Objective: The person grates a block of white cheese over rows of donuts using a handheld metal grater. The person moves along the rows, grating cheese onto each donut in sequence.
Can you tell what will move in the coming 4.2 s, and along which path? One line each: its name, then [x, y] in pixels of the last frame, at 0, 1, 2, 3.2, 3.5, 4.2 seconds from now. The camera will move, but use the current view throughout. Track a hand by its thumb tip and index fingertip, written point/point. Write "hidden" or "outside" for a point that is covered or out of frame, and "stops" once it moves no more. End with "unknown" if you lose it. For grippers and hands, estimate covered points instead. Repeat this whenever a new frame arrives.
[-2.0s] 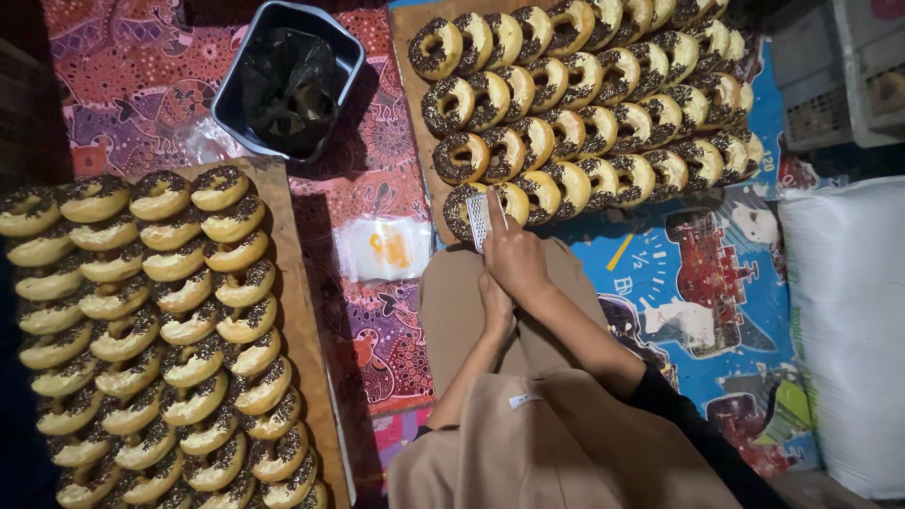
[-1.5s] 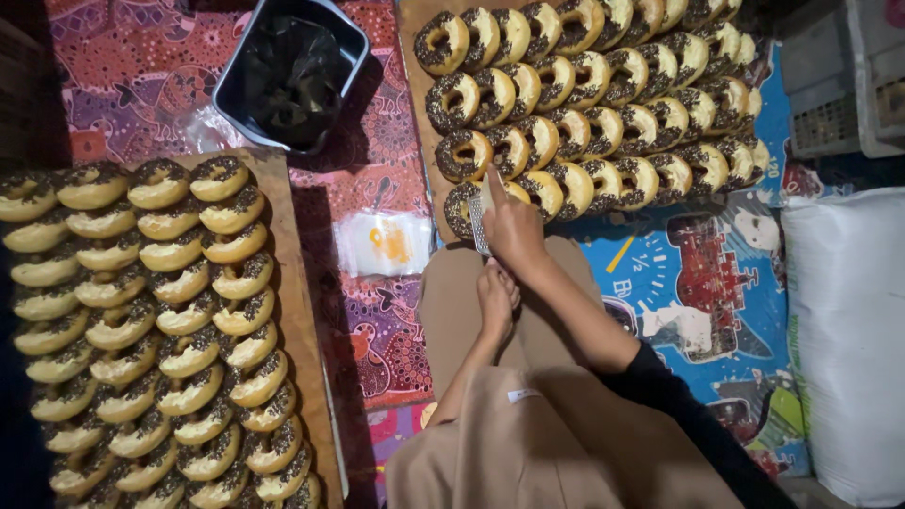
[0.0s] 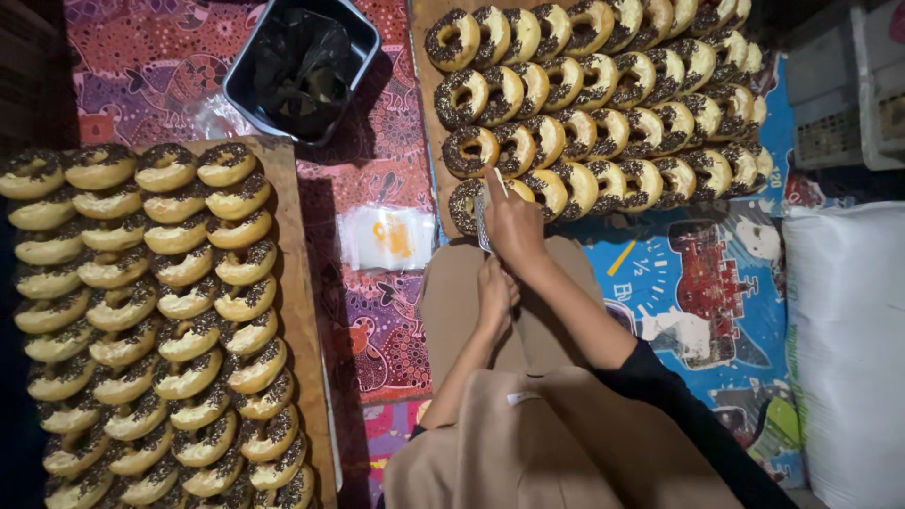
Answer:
handheld metal grater: [482, 222] [512, 210] [541, 246] [540, 271] [548, 233] [538, 219]
block of white cheese: [495, 184] [537, 202] [590, 196] [534, 185] [594, 201] [555, 183]
left hand: [492, 253]/[505, 268] [521, 247]/[537, 254] [542, 284]/[552, 298] [537, 305]/[546, 325] [545, 269]/[555, 286] [547, 245]/[558, 265]
right hand: [493, 205]/[492, 164] [531, 223]/[540, 178] [586, 197]/[604, 151] [534, 190]/[542, 144] [592, 200]/[608, 156] [557, 195]/[562, 157]

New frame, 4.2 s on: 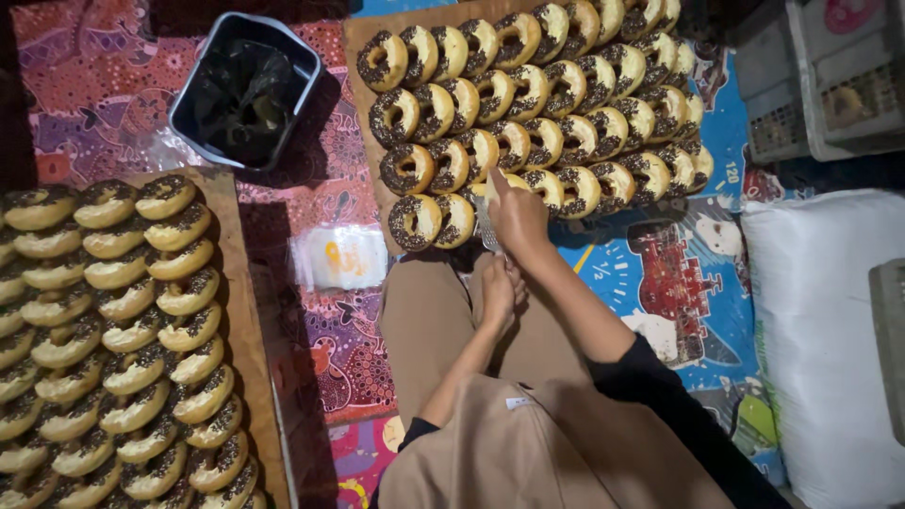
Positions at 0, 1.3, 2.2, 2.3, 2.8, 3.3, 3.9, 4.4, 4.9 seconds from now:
handheld metal grater: [486, 226] [506, 222] [514, 207] [514, 209] [541, 268] [553, 222] [545, 201] [575, 260] [577, 204]
block of white cheese: [492, 189] [573, 211] [528, 195] [529, 195] [516, 179] [595, 209] [559, 183] [568, 177] [612, 192]
left hand: [498, 250]/[510, 269] [502, 259]/[511, 281] [529, 242]/[550, 250] [528, 242]/[549, 250] [537, 298]/[549, 318] [552, 256]/[565, 268] [556, 232]/[571, 243] [574, 291]/[584, 308] [584, 235]/[597, 251]
right hand: [495, 201]/[496, 164] [568, 211]/[589, 170] [525, 214]/[533, 173] [526, 213]/[534, 172] [514, 184]/[517, 147] [589, 204]/[604, 164] [559, 195]/[564, 159] [566, 179]/[576, 140] [604, 206]/[615, 169]

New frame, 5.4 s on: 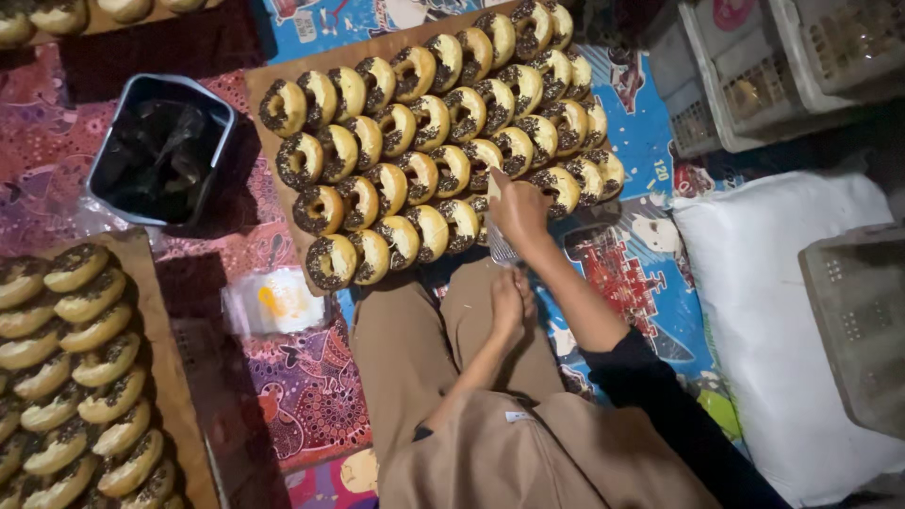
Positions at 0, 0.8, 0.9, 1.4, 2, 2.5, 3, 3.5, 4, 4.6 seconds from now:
handheld metal grater: [501, 240] [542, 230] [539, 220] [521, 215] [543, 253] [571, 228] [564, 204] [579, 256] [562, 295] [546, 284]
block of white cheese: [495, 189] [588, 220] [571, 208] [538, 200] [541, 182] [621, 189] [590, 197] [590, 175] [634, 239] [622, 266]
left hand: [507, 267]/[518, 285] [547, 262]/[561, 270] [546, 252]/[559, 263] [529, 246]/[542, 236] [546, 271]/[562, 290] [568, 258]/[586, 272] [566, 234]/[586, 229] [576, 286]/[590, 303] [563, 328]/[574, 343] [549, 320]/[567, 328]
right hand: [497, 197]/[495, 163] [584, 230]/[611, 200] [563, 219]/[584, 192] [536, 217]/[547, 193] [540, 198]/[548, 174] [616, 200]/[637, 172] [586, 212]/[594, 187] [588, 191]/[603, 160] [626, 248]/[654, 227] [615, 268]/[641, 248]

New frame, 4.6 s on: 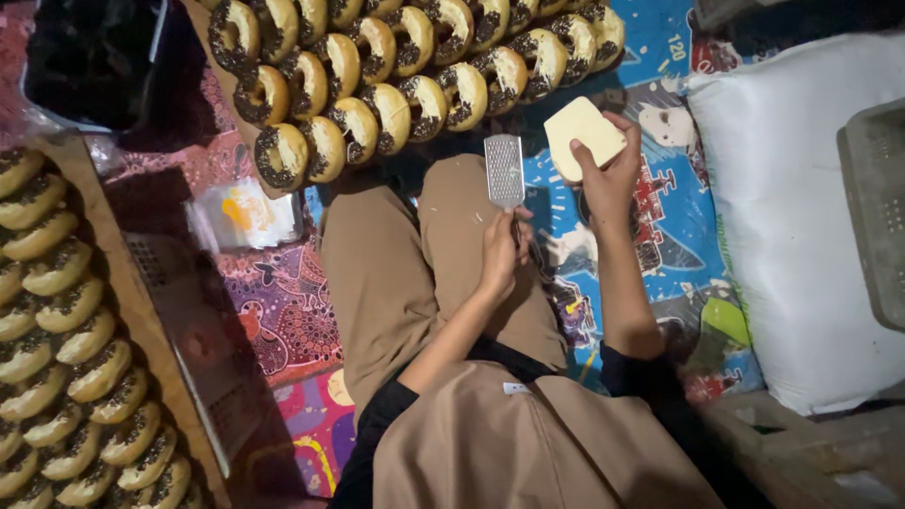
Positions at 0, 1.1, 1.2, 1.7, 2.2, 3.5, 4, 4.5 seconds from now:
handheld metal grater: [503, 170] [487, 84] [487, 84] [521, 157] [523, 189] [493, 99] [467, 156] [456, 107]
block of white cheese: [583, 139] [501, 64] [500, 64] [542, 155] [544, 192] [502, 68] [522, 54] [457, 91]
left hand: [507, 210]/[526, 218] [497, 123]/[525, 133] [496, 122]/[526, 137] [528, 191]/[551, 210] [529, 216]/[550, 240] [505, 129]/[527, 145] [470, 194]/[490, 215] [458, 143]/[487, 147]
right hand: [574, 142]/[604, 116] [499, 84]/[506, 48] [499, 84]/[509, 48] [535, 173]/[553, 137] [534, 214]/[557, 175] [499, 93]/[505, 54] [514, 65]/[537, 16] [453, 115]/[457, 74]

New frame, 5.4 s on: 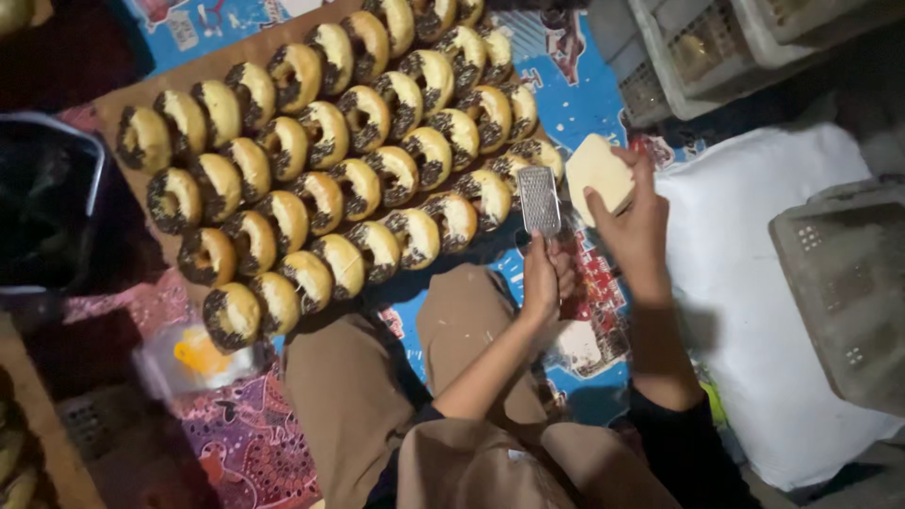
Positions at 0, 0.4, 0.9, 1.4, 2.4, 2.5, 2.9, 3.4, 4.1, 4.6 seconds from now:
handheld metal grater: [537, 199] [522, 188] [505, 194] [557, 272] [539, 175] [538, 177] [571, 253] [516, 290] [199, 325] [207, 267]
block of white cheese: [598, 178] [550, 174] [525, 182] [536, 170] [564, 165] [558, 161] [561, 154] [628, 180] [256, 298] [144, 260]
left hand: [533, 231]/[552, 257] [526, 223]/[551, 248] [518, 233]/[548, 245] [551, 305]/[571, 330] [549, 202]/[572, 227] [549, 201]/[569, 226] [567, 278]/[580, 305] [495, 329]/[497, 359] [217, 369]/[234, 378] [237, 301]/[246, 313]
right hand: [588, 191]/[614, 152] [546, 193]/[559, 155] [525, 203]/[530, 169] [533, 179]/[546, 141] [559, 179]/[568, 147] [556, 172]/[564, 140] [558, 160]/[572, 125] [623, 186]/[643, 156] [254, 306]/[258, 259] [145, 273]/[136, 240]

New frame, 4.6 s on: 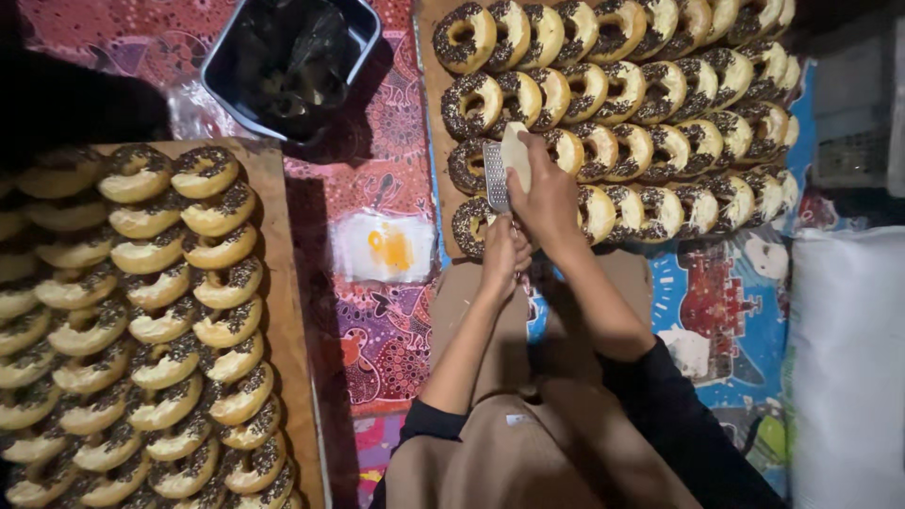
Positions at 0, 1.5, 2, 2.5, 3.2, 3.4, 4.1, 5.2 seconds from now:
handheld metal grater: [495, 175] [409, 156] [411, 152] [502, 160] [503, 178] [520, 231] [419, 257] [484, 87]
block of white cheese: [516, 156] [606, 173] [588, 162] [525, 148] [512, 129] [542, 126] [718, 252] [723, 251]
left hand: [507, 217]/[514, 232] [447, 188]/[443, 201] [453, 192]/[456, 202] [503, 193]/[526, 207] [510, 208]/[522, 231] [520, 264]/[527, 287] [427, 302]/[439, 323] [480, 155]/[469, 141]
right hand: [508, 167]/[521, 135] [597, 178]/[620, 148] [577, 167]/[604, 137] [519, 161]/[531, 130] [506, 142]/[523, 101] [536, 142]/[551, 99] [747, 271]/[751, 214] [726, 259]/[752, 233]

